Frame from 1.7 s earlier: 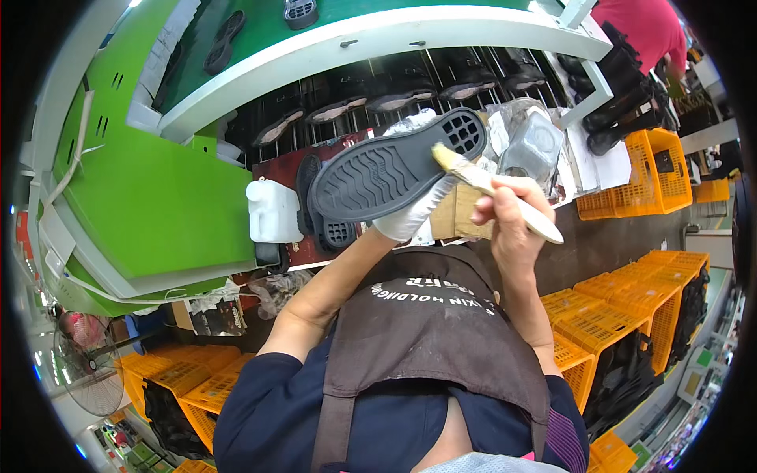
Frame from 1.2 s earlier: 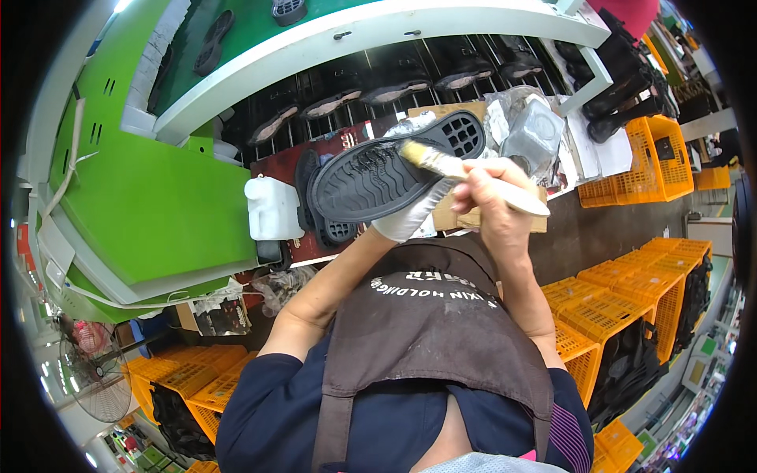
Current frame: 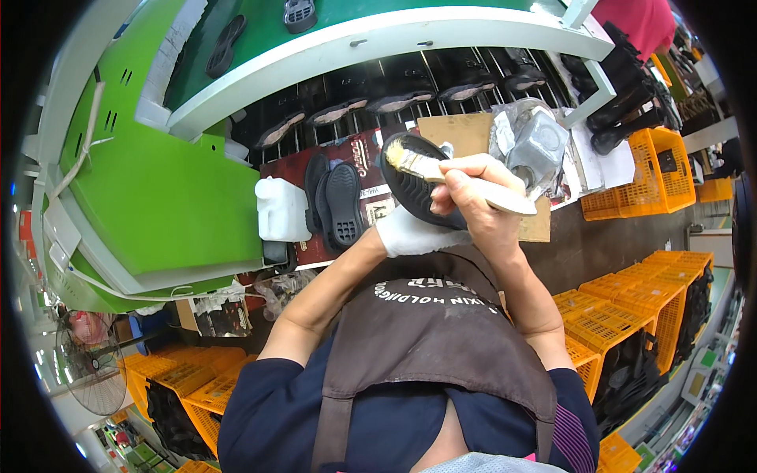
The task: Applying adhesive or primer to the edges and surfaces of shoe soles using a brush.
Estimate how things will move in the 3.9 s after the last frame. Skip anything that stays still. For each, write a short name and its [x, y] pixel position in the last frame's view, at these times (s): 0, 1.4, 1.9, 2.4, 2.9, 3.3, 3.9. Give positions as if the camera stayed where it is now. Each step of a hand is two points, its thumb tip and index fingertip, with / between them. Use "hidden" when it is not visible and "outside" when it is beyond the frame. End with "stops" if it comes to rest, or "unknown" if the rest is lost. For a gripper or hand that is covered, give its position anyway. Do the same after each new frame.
glue brush with pale handle: [459, 181] [442, 204] [445, 213] [443, 214] [518, 193] [494, 197] [497, 179]
black rubber shoe sole: [428, 183] [393, 159] [412, 196] [423, 224] [411, 196] [416, 214] [421, 203]
left hand: [459, 224]/[447, 209] [367, 149]/[399, 144] [411, 190]/[426, 176] [413, 246]/[439, 213] [392, 166]/[413, 176] [397, 171]/[424, 180] [405, 204]/[415, 187]
right hand: [451, 176]/[443, 169] [425, 206]/[419, 200] [434, 227]/[427, 213] [449, 233]/[433, 223] [517, 206]/[502, 197] [493, 212]/[479, 201] [478, 182]/[474, 188]

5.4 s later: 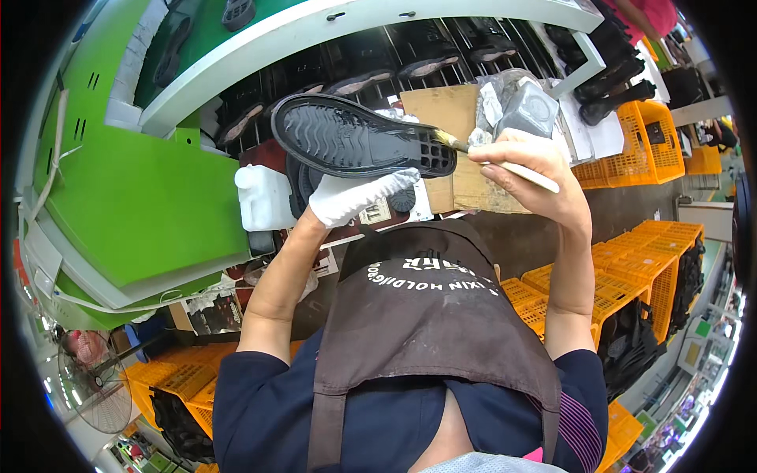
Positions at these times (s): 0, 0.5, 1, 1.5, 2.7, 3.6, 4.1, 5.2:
glue brush with pale handle: [497, 162] [491, 166] [475, 179] [450, 215] [522, 159] [542, 156] [525, 159] [563, 161]
black rubber shoe sole: [361, 142] [383, 177] [412, 166] [405, 158] outside outside outside outside
black rubber shoe sole: [402, 196] [402, 196] [402, 196] [402, 196] [402, 196] [396, 162] [390, 138] [408, 109]
left hand: [411, 180]/[402, 130] [414, 189]/[411, 158] [368, 143]/[415, 148] [373, 148]/[410, 156] outside [410, 192]/[381, 154] [332, 156]/[368, 148] [431, 151]/[433, 131]
right hand: [489, 171]/[479, 154] [479, 157]/[471, 165] [471, 187]/[461, 180] [437, 222]/[428, 207] [523, 161]/[513, 151] [538, 153]/[535, 149] [514, 152]/[515, 155] [571, 158]/[564, 152]

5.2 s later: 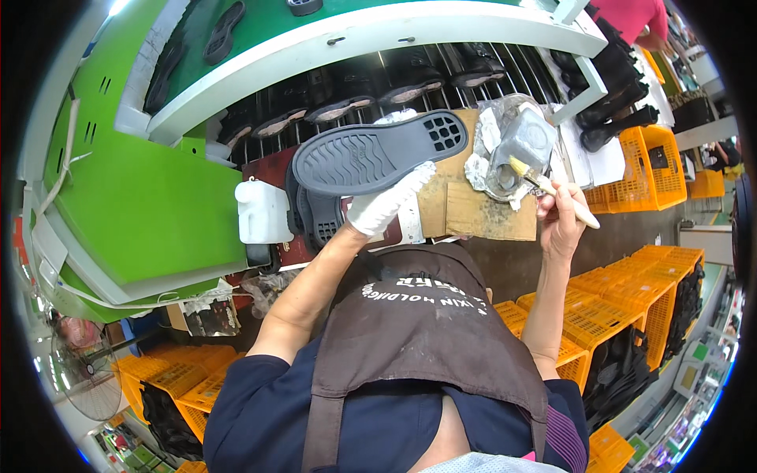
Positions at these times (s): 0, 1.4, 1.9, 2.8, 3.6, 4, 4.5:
glue brush with pale handle: [554, 193] [447, 211] [457, 193] [450, 212] [441, 237] [449, 230] [506, 215]
black rubber shoe sole: [378, 154] [414, 185] [426, 189] [402, 190] [397, 234] [406, 243] [397, 213]
left hand: [419, 181]/[423, 160] [431, 195]/[433, 210] [452, 237]/[444, 216] [363, 154]/[413, 166] [416, 212]/[437, 201] [418, 225]/[437, 210] [393, 187]/[413, 180]
right hand: [562, 189]/[554, 183] [440, 204]/[433, 197] [451, 189]/[445, 179] [435, 213]/[428, 203] [444, 254]/[431, 238] [456, 247]/[442, 240] [508, 233]/[497, 221]

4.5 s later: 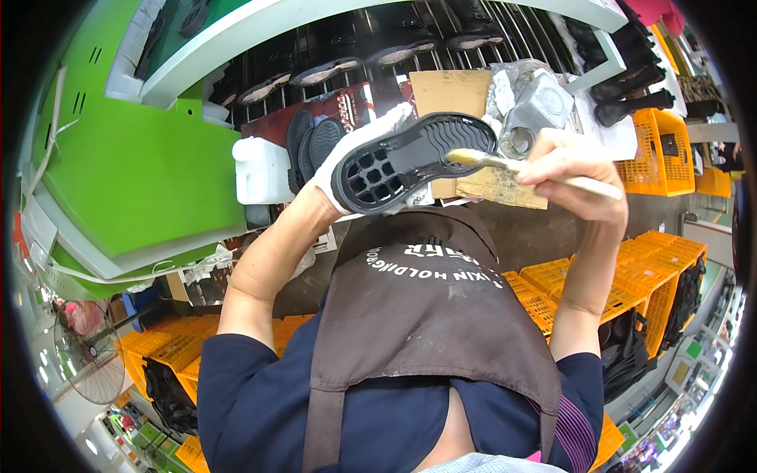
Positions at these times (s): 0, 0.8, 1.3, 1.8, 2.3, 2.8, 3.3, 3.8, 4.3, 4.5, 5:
glue brush with pale handle: [532, 173] [514, 156] [451, 218] [471, 187] [467, 163] [475, 143] [473, 103] [463, 143] [481, 165] [482, 154] [511, 145]
black rubber shoe sole: [414, 160] [413, 173] [404, 155] [402, 160] [404, 161] [403, 141] [406, 144] [382, 126] [335, 107] [330, 147] [375, 111]
left hand: [406, 137]/[427, 132] [397, 146]/[420, 144] [371, 126]/[413, 130] [375, 139]/[408, 139] [373, 137]/[416, 149] [378, 126]/[410, 128] [380, 125]/[419, 133] [394, 151]/[404, 123] [388, 152]/[376, 100] [372, 173]/[364, 119] [386, 132]/[389, 111]
right hand: [533, 193]/[523, 178] [495, 154]/[491, 158] [446, 236]/[428, 221] [465, 188]/[456, 181] [462, 172]/[452, 166] [462, 156]/[453, 142] [466, 120]/[454, 105] [456, 146]/[444, 136] [463, 167]/[454, 163] [464, 151]/[452, 153] [530, 133]/[510, 135]

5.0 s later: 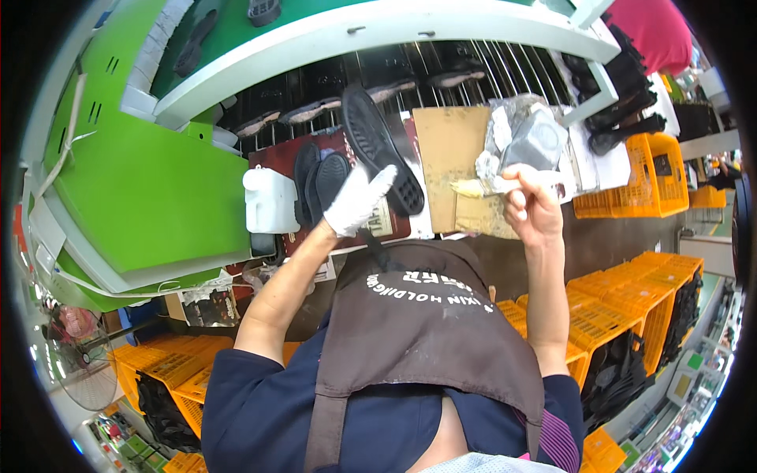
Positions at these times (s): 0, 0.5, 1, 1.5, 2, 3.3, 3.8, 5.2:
glue brush with pale handle: [509, 184] [528, 180] [516, 203] [543, 198] [526, 182] [542, 191] [517, 202] [466, 197]
black rubber shoe sole: [381, 148] outside outside outside stops
black rubber shoe sole: [332, 181] [332, 181] [332, 181] [338, 179] [350, 136] [388, 165] [419, 160] [440, 185]
left hand: [393, 170]/[396, 150] outside [348, 156]/[328, 142] [346, 210]/[314, 184] [344, 176]/[318, 150] [383, 186]/[391, 150] [447, 177]/[441, 139] [435, 181]/[446, 174]
right hand: [526, 173]/[508, 175] [543, 175]/[532, 171] [524, 195]/[514, 194] [532, 188]/[527, 185] [519, 179]/[521, 175] [536, 191]/[533, 188] [524, 205]/[518, 196] [467, 191]/[456, 187]

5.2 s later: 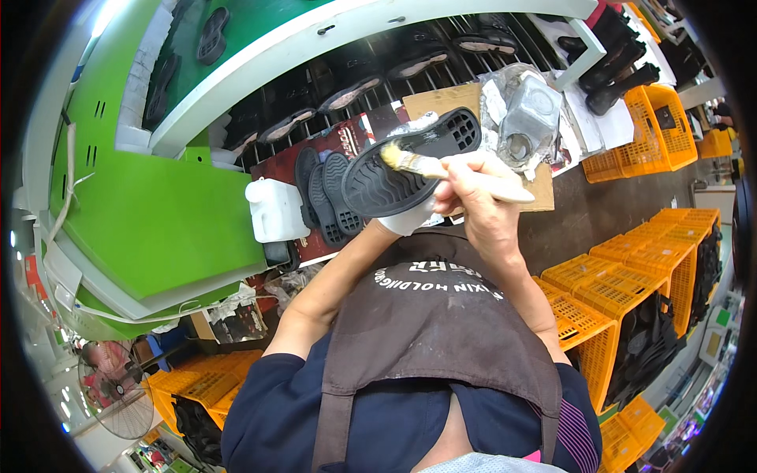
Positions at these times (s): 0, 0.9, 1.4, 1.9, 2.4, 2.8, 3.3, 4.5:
glue brush with pale handle: [457, 174] [475, 120] [448, 170] [429, 200] [428, 206] [429, 205] [513, 173] [493, 170]
black rubber shoe sole: [409, 163] [419, 174] [398, 159] [381, 157] [401, 198] [421, 212] [405, 191] [418, 189]
left hand: [427, 164]/[439, 156] [399, 170]/[431, 176] [358, 142]/[405, 141] [351, 135]/[393, 131] [401, 173]/[422, 172] [423, 203]/[436, 190] [379, 162]/[405, 166] [408, 185]/[422, 170]
right hand: [455, 168]/[446, 165] [465, 116]/[457, 116] [434, 172]/[426, 168] [415, 205]/[408, 197] [421, 214]/[413, 210] [438, 217]/[423, 209] [513, 188]/[501, 179] [477, 170]/[476, 181]

